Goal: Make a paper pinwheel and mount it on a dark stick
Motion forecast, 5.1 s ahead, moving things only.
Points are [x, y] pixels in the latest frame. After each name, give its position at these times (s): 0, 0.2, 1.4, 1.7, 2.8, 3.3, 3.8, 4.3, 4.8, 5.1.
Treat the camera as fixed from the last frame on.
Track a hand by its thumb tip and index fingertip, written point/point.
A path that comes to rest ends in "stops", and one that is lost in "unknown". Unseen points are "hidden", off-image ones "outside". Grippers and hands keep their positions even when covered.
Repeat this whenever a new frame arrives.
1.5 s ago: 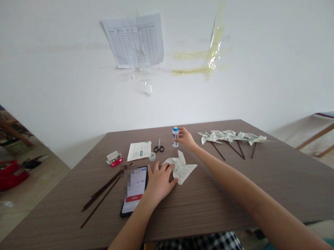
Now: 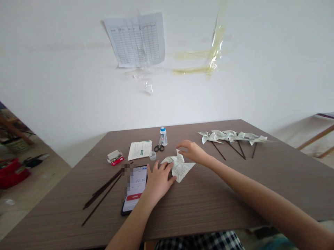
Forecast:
left hand: [172, 176]/[174, 164] [173, 176]/[174, 163] [175, 175]/[176, 163] [174, 176]/[176, 163] [179, 175]/[179, 166] [180, 174]/[181, 163] stops
right hand: [179, 152]/[174, 150] [184, 168]/[180, 168] [188, 170]/[182, 171] [184, 166]/[185, 170] [187, 163]/[184, 165] [186, 163]/[184, 166] [186, 163]/[184, 165] [188, 168]/[182, 166] stops

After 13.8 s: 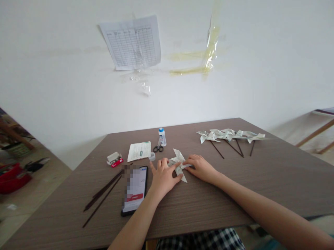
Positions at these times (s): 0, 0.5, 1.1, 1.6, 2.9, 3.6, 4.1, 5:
left hand: [179, 175]/[179, 164] [178, 175]/[178, 163] [176, 175]/[175, 161] [173, 171]/[170, 161] [172, 172]/[171, 164] [174, 175]/[171, 164] [174, 175]/[171, 164] [171, 172]/[170, 163]
right hand: [186, 167]/[181, 166] [186, 167]/[181, 166] [186, 164]/[182, 162] [190, 160]/[186, 159] [181, 169]/[177, 165] [183, 162]/[178, 161] [181, 165]/[178, 163] [189, 156]/[185, 153]

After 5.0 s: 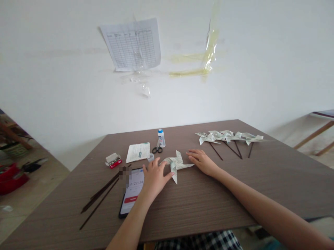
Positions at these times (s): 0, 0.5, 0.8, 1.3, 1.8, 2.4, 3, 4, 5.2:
left hand: [170, 173]/[169, 164] [133, 159]/[134, 157] [117, 159]/[117, 164] [118, 157]/[119, 161] [119, 156]/[120, 161] [141, 153]/[144, 156] [174, 166]/[178, 166] [171, 162]/[174, 162] [175, 159]/[176, 157]
right hand: [188, 157]/[184, 155] [188, 160]/[185, 159] [188, 160]/[185, 159] [188, 160]/[185, 159] [188, 161]/[185, 159] [188, 162]/[185, 160] [184, 164]/[183, 165] [185, 164]/[186, 166] [187, 160]/[188, 162]

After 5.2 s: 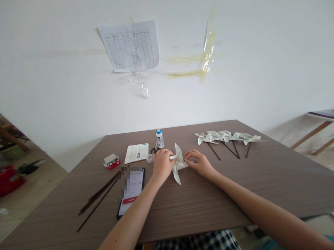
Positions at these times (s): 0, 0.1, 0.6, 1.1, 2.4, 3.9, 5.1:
left hand: [173, 159]/[174, 158] [173, 159]/[175, 157] [175, 162]/[176, 160] [176, 165]/[178, 166] [178, 168]/[180, 166] [179, 168]/[179, 169] [177, 167]/[179, 169]
right hand: [184, 161]/[186, 163] [183, 161]/[185, 162] [182, 164]/[184, 166] [182, 168]/[182, 169] [183, 168]/[187, 164] [183, 168]/[184, 169] [181, 167]/[187, 170]

